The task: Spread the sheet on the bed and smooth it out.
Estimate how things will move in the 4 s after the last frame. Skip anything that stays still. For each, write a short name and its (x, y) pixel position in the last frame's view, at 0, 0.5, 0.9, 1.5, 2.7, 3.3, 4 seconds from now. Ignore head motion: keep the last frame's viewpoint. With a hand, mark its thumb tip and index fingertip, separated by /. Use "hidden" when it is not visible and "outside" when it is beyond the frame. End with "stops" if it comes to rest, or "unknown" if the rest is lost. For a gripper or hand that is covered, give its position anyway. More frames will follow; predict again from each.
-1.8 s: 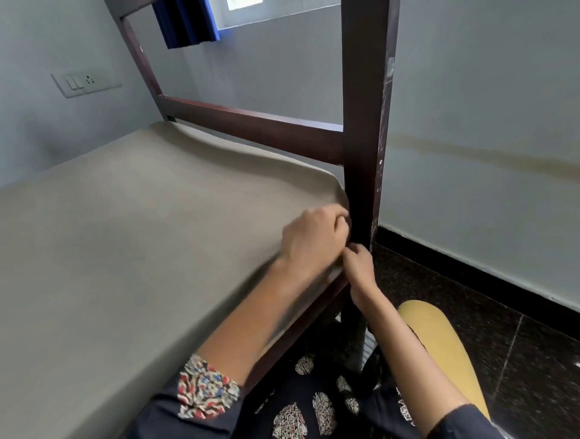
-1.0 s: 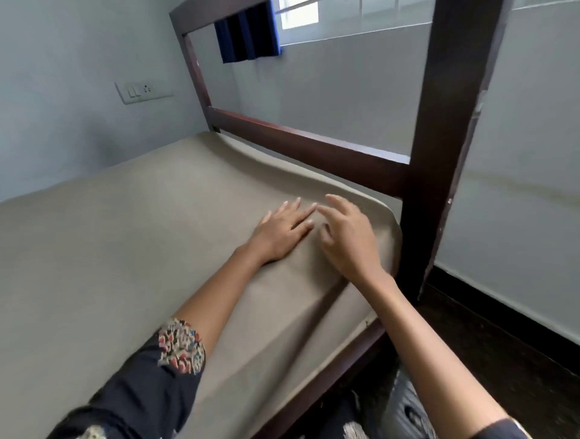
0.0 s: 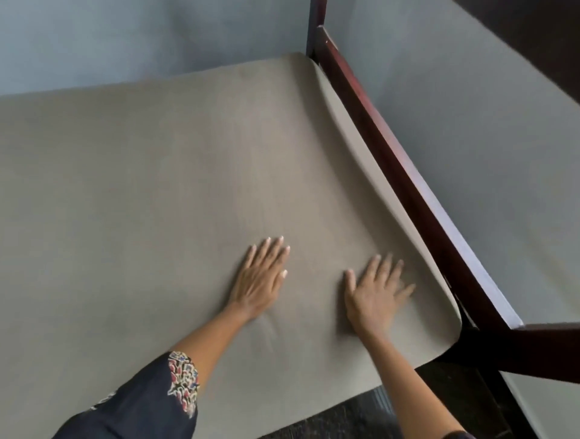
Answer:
beige bed sheet: (181, 235) (166, 212) (177, 200) (175, 185) (178, 164) (147, 204) (116, 243)
left hand: (281, 274)/(282, 255) (233, 231)/(237, 213) (223, 185)/(226, 175) (195, 139)/(196, 131) (163, 91)/(156, 79) (127, 166)/(127, 158) (135, 220)/(140, 207)
right hand: (349, 270)/(377, 256) (323, 231)/(347, 221) (220, 199)/(232, 186) (216, 135)/(231, 119) (214, 121)/(236, 106) (164, 156)/(179, 136) (132, 249)/(148, 226)

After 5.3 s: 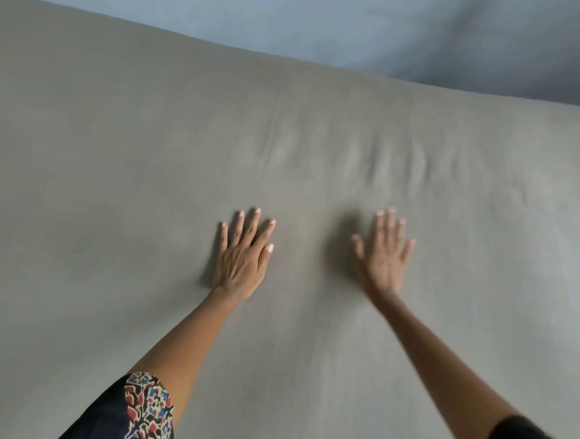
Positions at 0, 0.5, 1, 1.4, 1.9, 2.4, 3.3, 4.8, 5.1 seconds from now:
beige bed sheet: (290, 253) (310, 215) (254, 189) (193, 175) (146, 184) (149, 218) (4, 225) outside (4, 147)
left hand: (268, 246)/(268, 224) (276, 187)/(277, 170) (252, 141)/(260, 129) (168, 130)/(176, 117) (74, 141)/(79, 125) (151, 228)/(167, 208) outside/(0, 264) outside outside
right hand: (354, 235)/(378, 216) (342, 173)/(357, 150) (288, 137)/(316, 124) (193, 124)/(219, 108) (87, 153)/(103, 127) (217, 232)/(259, 218) outside/(23, 249) outside outside

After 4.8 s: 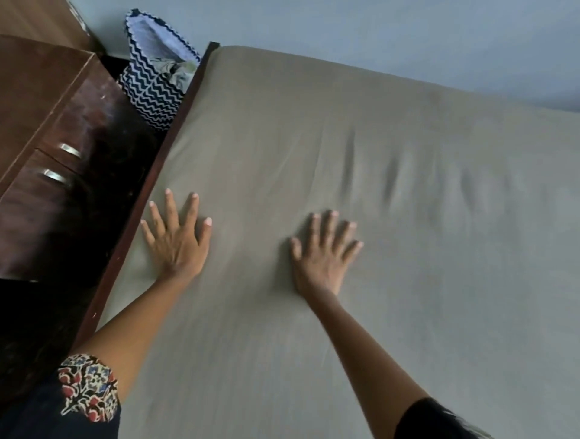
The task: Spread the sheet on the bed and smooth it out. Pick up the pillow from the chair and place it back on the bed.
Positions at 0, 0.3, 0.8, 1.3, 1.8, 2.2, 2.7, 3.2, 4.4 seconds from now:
beige bed sheet: (372, 262) (369, 246) (344, 227) (316, 201) (309, 186) (317, 214) (296, 250) (302, 315) (403, 187)
left hand: (206, 223)/(191, 198) (193, 178)/(180, 159) (191, 161)/(172, 137) (165, 151)/(156, 140) (161, 150)/(162, 149) (140, 154)/(156, 156) (182, 257)/(188, 229) (174, 377)/(176, 339) outside
right hand: (296, 239)/(320, 213) (296, 208)/(315, 184) (303, 161)/(332, 144) (206, 151)/(223, 126) (161, 146)/(175, 123) (149, 169)/(160, 146) (208, 254)/(235, 225) (194, 353)/(222, 305) outside

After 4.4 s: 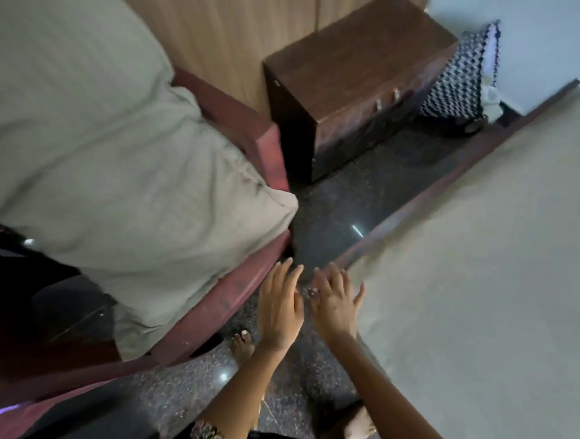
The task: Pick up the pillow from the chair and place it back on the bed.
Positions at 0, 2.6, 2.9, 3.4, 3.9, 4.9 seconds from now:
beige pillow: (127, 177) outside hidden hidden hidden hidden

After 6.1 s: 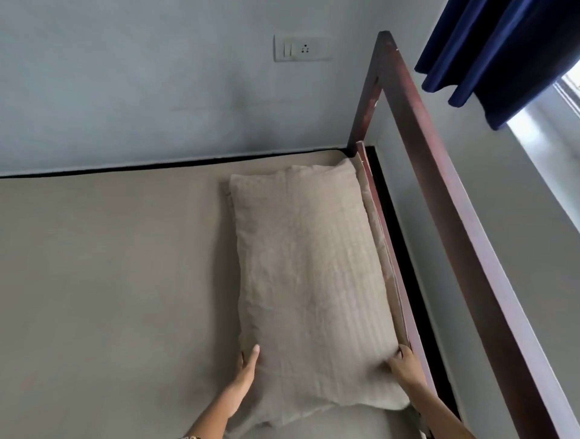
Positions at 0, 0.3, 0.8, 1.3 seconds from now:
beige pillow: (313, 285) (311, 289) (309, 303) (311, 303)
left hand: (259, 347)/(243, 349) (247, 365)/(251, 358) (287, 345)/(279, 311) (285, 326)/(288, 313)
right hand: (391, 361)/(396, 349) (393, 363)/(393, 361) (332, 345)/(344, 310) (309, 333)/(316, 302)

